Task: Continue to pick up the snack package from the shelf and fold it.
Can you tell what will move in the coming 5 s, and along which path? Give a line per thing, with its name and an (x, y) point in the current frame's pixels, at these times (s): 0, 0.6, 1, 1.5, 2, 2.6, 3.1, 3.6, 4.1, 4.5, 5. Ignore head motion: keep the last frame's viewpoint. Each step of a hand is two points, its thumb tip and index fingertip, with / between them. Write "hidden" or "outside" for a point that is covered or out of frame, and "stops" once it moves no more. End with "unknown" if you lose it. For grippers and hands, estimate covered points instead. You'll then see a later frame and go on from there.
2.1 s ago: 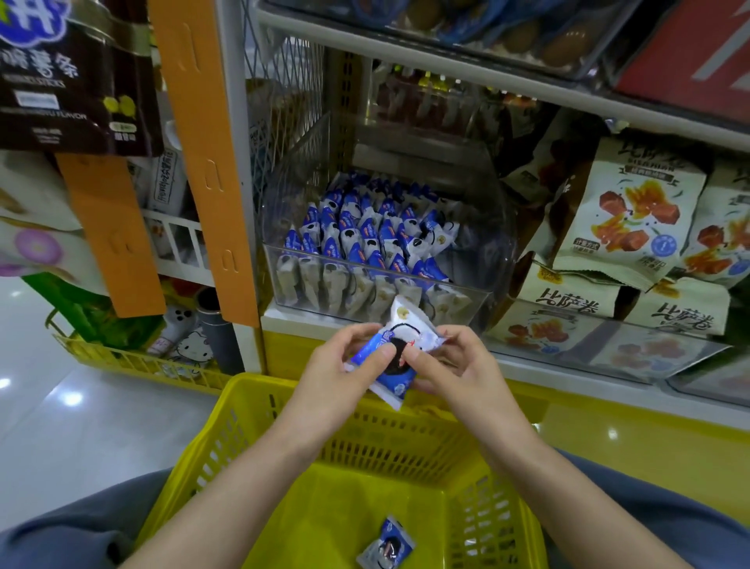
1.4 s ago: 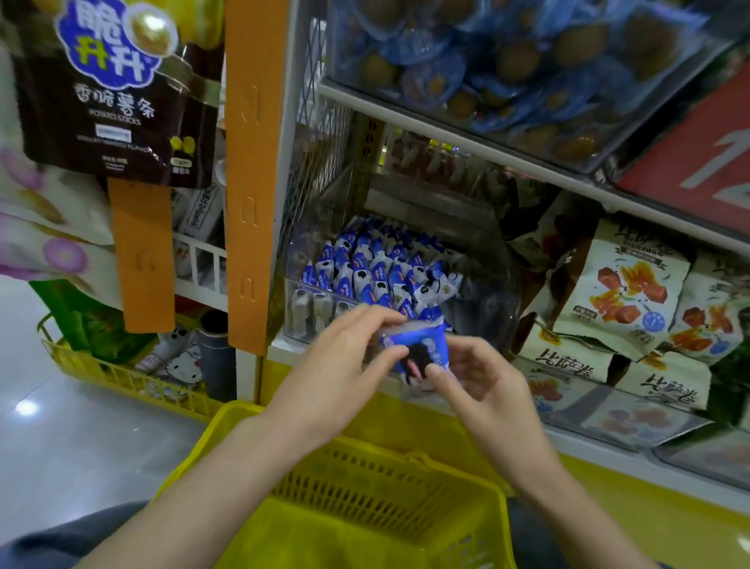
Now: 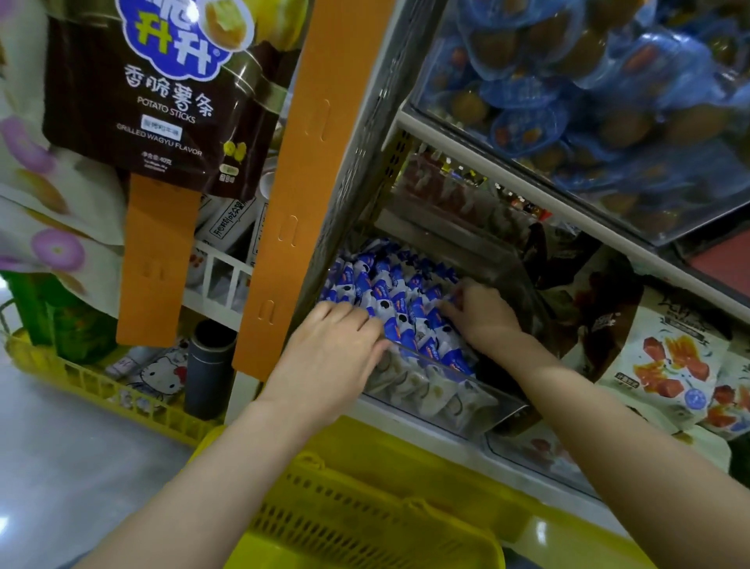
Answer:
blue and white cookie packet: hidden hidden (367, 250) (395, 250) (393, 418) (417, 451) (384, 444) (427, 465) (422, 448) (437, 489) (427, 462)
left hand: (390, 336)/(377, 339) (378, 329)/(364, 339) (377, 330)/(365, 339) (387, 333)/(388, 301) (404, 397)/(392, 398) (408, 418)/(419, 437) (384, 410)/(391, 405) (409, 419)/(412, 436) (381, 414)/(389, 423) (441, 471)/(446, 461) (416, 452)/(414, 437)
right hand: (436, 301)/(448, 305) (361, 266)/(360, 249) (366, 264)/(364, 255) (424, 238)/(419, 227) (413, 423)/(400, 430) (415, 476)/(423, 443) (428, 456)/(421, 413) (432, 460)/(423, 443) (450, 437)/(441, 441) (453, 435)/(448, 446) (420, 466)/(426, 425)

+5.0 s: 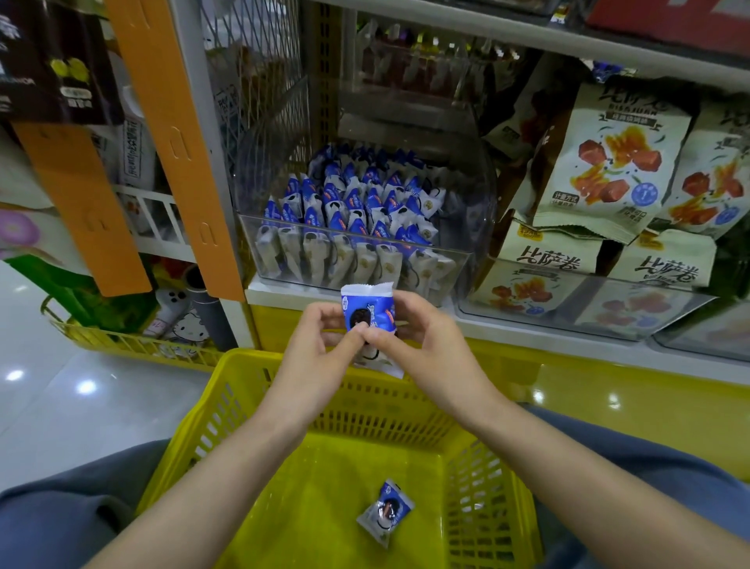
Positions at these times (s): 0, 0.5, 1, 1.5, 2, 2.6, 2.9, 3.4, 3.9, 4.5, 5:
blue and white cookie packet: (370, 325) (353, 322) (355, 334) (364, 338) (355, 353) (365, 338) (371, 337) (373, 338) (358, 322) (335, 278) (235, 189)
left hand: (362, 320)/(358, 308) (348, 306)/(361, 306) (341, 302)/(367, 305) (378, 332)/(340, 280) (337, 317)/(357, 325) (349, 338)/(360, 307) (364, 346)/(367, 301) (374, 325)/(388, 317) (322, 296)/(349, 310) (340, 279)/(345, 271) (237, 183)/(238, 179)
right hand: (357, 328)/(362, 293) (354, 331)/(362, 285) (361, 319)/(363, 317) (376, 310)/(378, 326) (348, 344)/(349, 322) (371, 320)/(362, 312) (376, 320)/(367, 308) (358, 329)/(372, 298) (350, 340)/(351, 312) (347, 298)/(343, 281) (325, 153)/(330, 144)

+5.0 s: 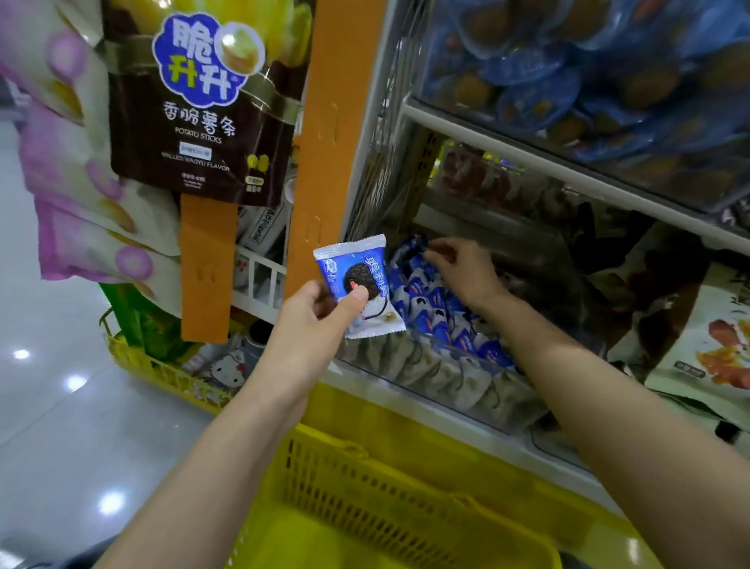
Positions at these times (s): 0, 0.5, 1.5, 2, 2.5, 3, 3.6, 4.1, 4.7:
blue and white cookie packet: (360, 286) (356, 269) (414, 314) (440, 230) (407, 252) (398, 247) hidden hidden hidden
blue and white cookie packet: hidden (416, 250) (370, 335) (348, 306) (353, 284) (364, 290) (409, 357) (429, 427) (439, 432)
left hand: (365, 282)/(364, 277) (358, 263)/(356, 263) (409, 329)/(418, 314) (368, 289)/(377, 291) (370, 269)/(372, 267) (383, 278)/(382, 276) (424, 354)/(422, 324) (437, 392)/(440, 406) (449, 404)/(447, 403)
right hand: (424, 252)/(426, 243) (404, 259)/(422, 262) (420, 300)/(414, 294) (451, 219)/(449, 242) (404, 258)/(415, 267) (388, 254)/(402, 264) (430, 294)/(415, 293) (436, 409)/(428, 393) (455, 403)/(454, 402)

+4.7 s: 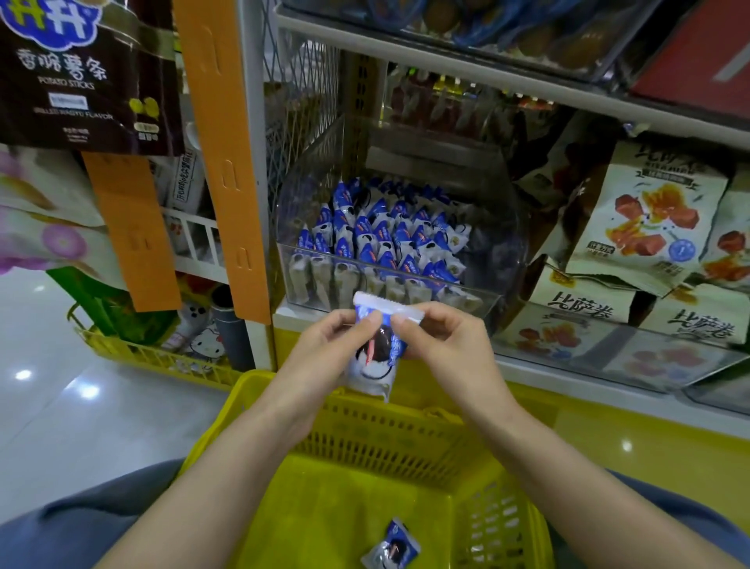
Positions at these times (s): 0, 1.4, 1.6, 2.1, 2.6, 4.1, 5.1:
blue and white cookie packet: (380, 345) (389, 375) (387, 375) (369, 317) (387, 326) (377, 366) (383, 359)
left hand: (383, 318)/(387, 320) (378, 327)/(389, 340) (375, 321)/(387, 337) (370, 304)/(389, 311) (373, 314)/(365, 287) (374, 332)/(372, 349) (363, 327)/(381, 338)
right hand: (391, 317)/(388, 316) (383, 330)/(384, 337) (382, 330)/(380, 335) (381, 348)/(380, 346) (391, 323)/(375, 325) (381, 332)/(370, 329) (380, 336)/(378, 330)

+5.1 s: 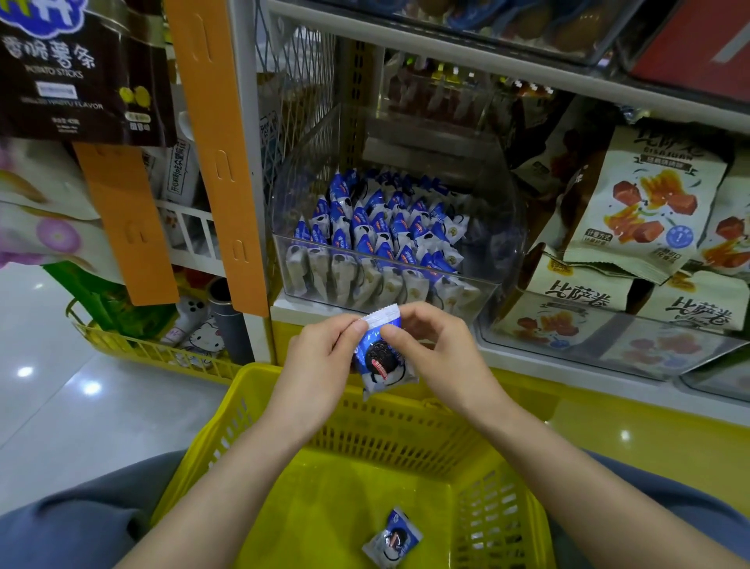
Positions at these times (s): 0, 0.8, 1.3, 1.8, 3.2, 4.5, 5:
blue and white cookie packet: (381, 350) (369, 308) (385, 166) (356, 189) hidden hidden hidden
blue and white cookie packet: hidden hidden hidden hidden (335, 188) (344, 182) (290, 426)
left hand: (361, 317)/(379, 329) (366, 305)/(369, 287) (334, 240)/(334, 234) (327, 242)/(326, 257) (329, 240)/(327, 252) (308, 248)/(315, 234) (297, 417)/(305, 395)
right hand: (377, 327)/(375, 320) (377, 322)/(374, 301) (388, 158)/(395, 170) (349, 195)/(364, 188) (326, 193)/(340, 194) (365, 162)/(367, 146) (299, 398)/(303, 383)

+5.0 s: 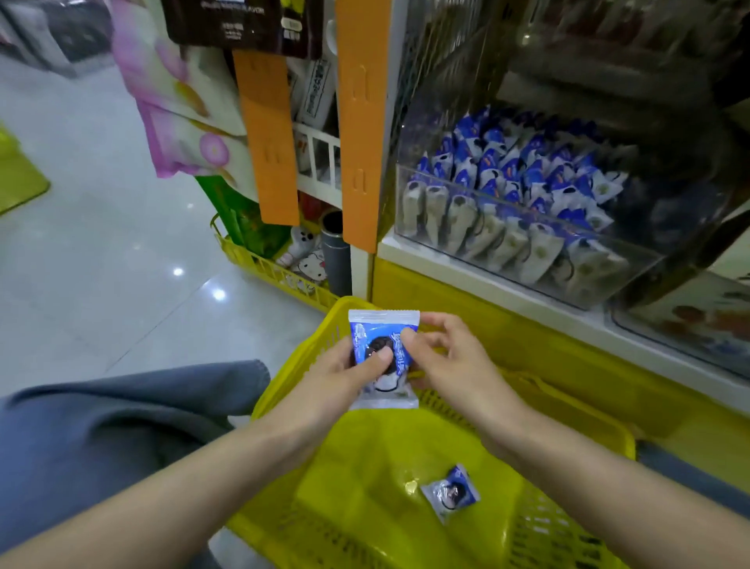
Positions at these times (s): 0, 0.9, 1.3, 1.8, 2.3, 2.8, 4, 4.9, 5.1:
blue and white cookie packet: (383, 358) (342, 439) (354, 391) (368, 421) (413, 475) (421, 445) (413, 451) (522, 484) (545, 520)
left hand: (391, 351)/(400, 333) (329, 381)/(344, 400) (344, 396)/(344, 387) (352, 405)/(358, 406) (410, 425)/(410, 439) (427, 457)/(419, 447) (394, 425)/(380, 426) (512, 471)/(507, 462) (538, 511)/(548, 453)
right hand: (396, 333)/(400, 321) (337, 391)/(341, 400) (386, 381)/(381, 375) (365, 432)/(379, 385) (411, 431)/(416, 436) (449, 425)/(449, 432) (427, 424)/(431, 436) (539, 483)/(520, 475) (553, 493)/(540, 494)

